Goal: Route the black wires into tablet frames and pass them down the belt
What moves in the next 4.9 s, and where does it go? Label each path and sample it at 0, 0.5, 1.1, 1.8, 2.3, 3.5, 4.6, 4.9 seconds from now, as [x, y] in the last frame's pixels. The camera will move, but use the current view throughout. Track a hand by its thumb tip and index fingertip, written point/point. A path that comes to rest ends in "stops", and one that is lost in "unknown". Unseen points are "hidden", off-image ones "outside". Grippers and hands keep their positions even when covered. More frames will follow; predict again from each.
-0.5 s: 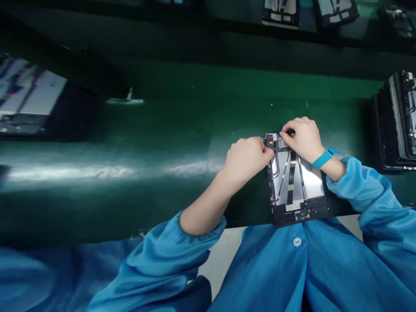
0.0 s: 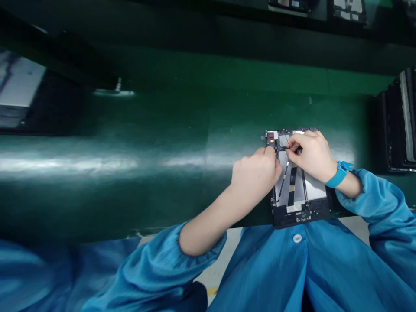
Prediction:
left hand: [272, 162]/[269, 161] [271, 159]/[270, 160] [277, 154]/[277, 150] [267, 154]/[267, 150] [270, 158]/[265, 153] [268, 147]/[266, 157] [303, 146]/[304, 149] [306, 145]/[305, 149]
right hand: [292, 150]/[287, 150] [292, 150]/[286, 149] [290, 137]/[285, 139] [295, 158]/[292, 165] [295, 160]/[292, 166] [299, 158]/[294, 163] [319, 148]/[322, 146] [318, 149]/[323, 146]

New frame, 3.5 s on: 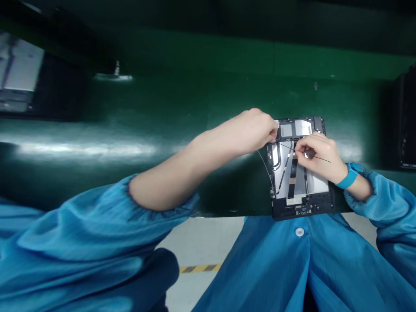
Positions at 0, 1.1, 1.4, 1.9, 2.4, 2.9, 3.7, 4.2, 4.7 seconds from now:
left hand: [269, 137]/[267, 147] [307, 137]/[307, 140] [309, 136]/[308, 140] [315, 133]/[315, 137] [309, 131]/[310, 136] [307, 129]/[308, 128] [257, 165]/[252, 137] [276, 186]/[270, 157] [275, 172]/[265, 153]
right hand: [301, 150]/[296, 155] [323, 140]/[327, 137] [323, 140]/[328, 138] [315, 133]/[326, 130] [315, 138]/[323, 131] [317, 139]/[322, 131] [284, 174]/[280, 180] [271, 162]/[272, 169] [273, 158]/[269, 164]

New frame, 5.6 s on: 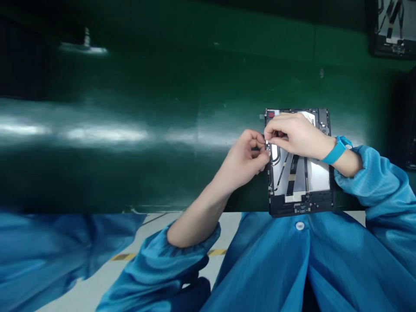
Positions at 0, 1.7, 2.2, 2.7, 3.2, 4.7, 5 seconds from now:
open tablet frame with silver panels: [299, 162] hidden hidden [136, 57] [136, 57] [136, 57] hidden
open tablet frame with silver panels: [395, 26] [395, 26] outside outside [294, 150] [302, 155] [301, 154]
right hand: [272, 137]/[267, 144] [315, 90]/[326, 79] [393, 9]/[382, 25] [344, 57]/[345, 47] [332, 186]/[337, 170] [297, 102]/[297, 107] [306, 131]/[303, 135]

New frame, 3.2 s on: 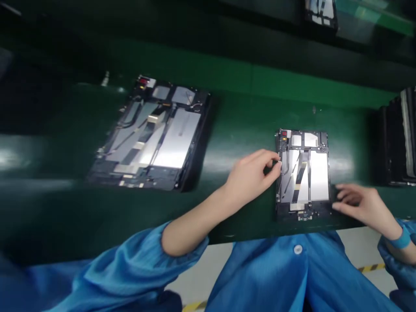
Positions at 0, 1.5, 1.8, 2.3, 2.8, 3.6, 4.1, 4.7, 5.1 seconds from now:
open tablet frame with silver panels: [302, 175] [308, 178] [310, 177] [316, 177] [319, 175] [322, 176] [322, 180] stops
left hand: [275, 163]/[277, 163] [280, 159]/[278, 152] [282, 159]/[279, 153] [281, 158]/[278, 153] [281, 160]/[276, 153] [280, 160]/[277, 153] [282, 155]/[279, 154] [282, 144]/[278, 150] [296, 165]/[292, 160]
right hand: [332, 205]/[334, 189] [296, 131]/[295, 135] [305, 156]/[303, 160] [304, 159]/[301, 160] [303, 159]/[299, 160] [304, 159]/[300, 160] [306, 161]/[301, 161] [314, 153]/[314, 152] [320, 155]/[314, 157]

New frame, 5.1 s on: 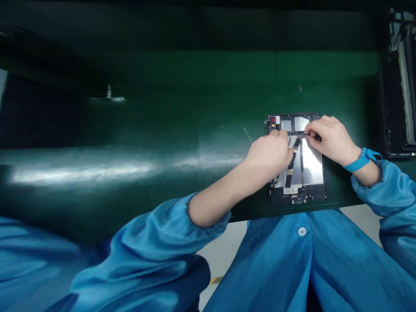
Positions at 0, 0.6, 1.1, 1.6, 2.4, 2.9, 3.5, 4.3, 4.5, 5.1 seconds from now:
left hand: [286, 149]/[283, 145] [287, 148]/[290, 134] [307, 133]/[308, 137] [315, 134]/[319, 133] [306, 129]/[308, 133] [301, 124]/[305, 112] [256, 164]/[259, 168] [273, 171]/[265, 163] [273, 165]/[264, 156] [272, 163]/[263, 152]
right hand: [311, 136]/[305, 138] [320, 136]/[320, 134] [322, 138]/[322, 136] [321, 133]/[329, 131] [315, 134]/[320, 129] [317, 130]/[323, 123] [270, 170]/[267, 171] [275, 148]/[273, 156] [275, 147]/[271, 155] [275, 138]/[269, 145]

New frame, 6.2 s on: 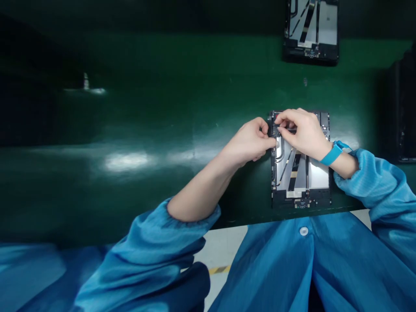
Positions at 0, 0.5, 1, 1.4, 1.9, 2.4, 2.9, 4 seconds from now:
open tablet frame with silver panels: [301, 159] [301, 160] [302, 160] [303, 160] [238, 138] [119, 124] stops
open tablet frame with silver panels: [312, 28] [312, 28] [312, 28] [312, 28] [312, 28] [282, 24] [247, 20] [300, 151]
left hand: [274, 147]/[267, 130] [278, 133]/[265, 126] [280, 132]/[268, 127] [276, 138]/[271, 128] [208, 124]/[207, 102] [237, 138]/[241, 132] [233, 132]/[234, 127] [248, 121]/[250, 127]
right hand: [282, 128]/[274, 127] [287, 129]/[277, 128] [288, 128]/[280, 127] [326, 137]/[331, 123] [295, 104]/[302, 96] unknown

